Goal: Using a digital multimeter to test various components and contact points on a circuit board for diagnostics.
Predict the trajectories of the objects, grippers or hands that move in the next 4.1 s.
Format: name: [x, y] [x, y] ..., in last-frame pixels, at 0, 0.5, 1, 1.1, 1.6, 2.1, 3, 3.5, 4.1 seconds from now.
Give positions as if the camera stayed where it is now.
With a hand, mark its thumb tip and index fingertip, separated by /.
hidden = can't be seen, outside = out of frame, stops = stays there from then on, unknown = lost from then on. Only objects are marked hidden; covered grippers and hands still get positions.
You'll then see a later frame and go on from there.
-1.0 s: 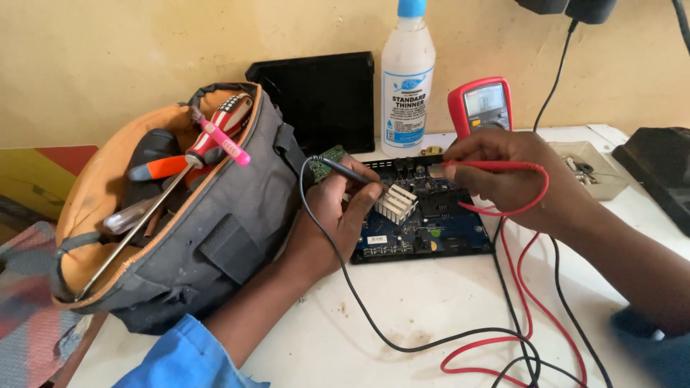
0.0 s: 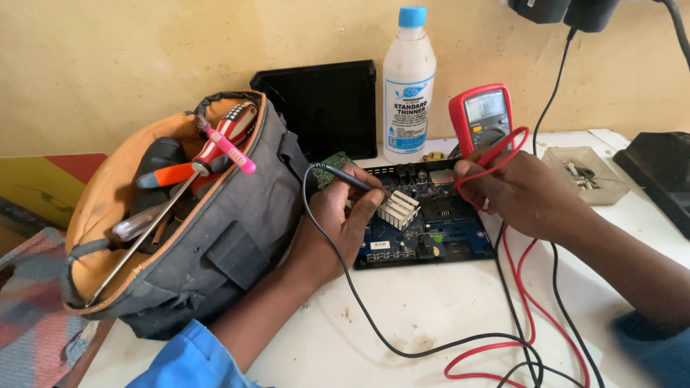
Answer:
red multimeter probe: [487, 156] [487, 155] [485, 157] [482, 158] stops
right hand: [460, 163]/[481, 201] [457, 165]/[473, 195] [458, 164]/[460, 180] [455, 167]/[460, 181] [447, 170]/[455, 176] [447, 168]/[455, 180] [453, 170]/[452, 182] stops

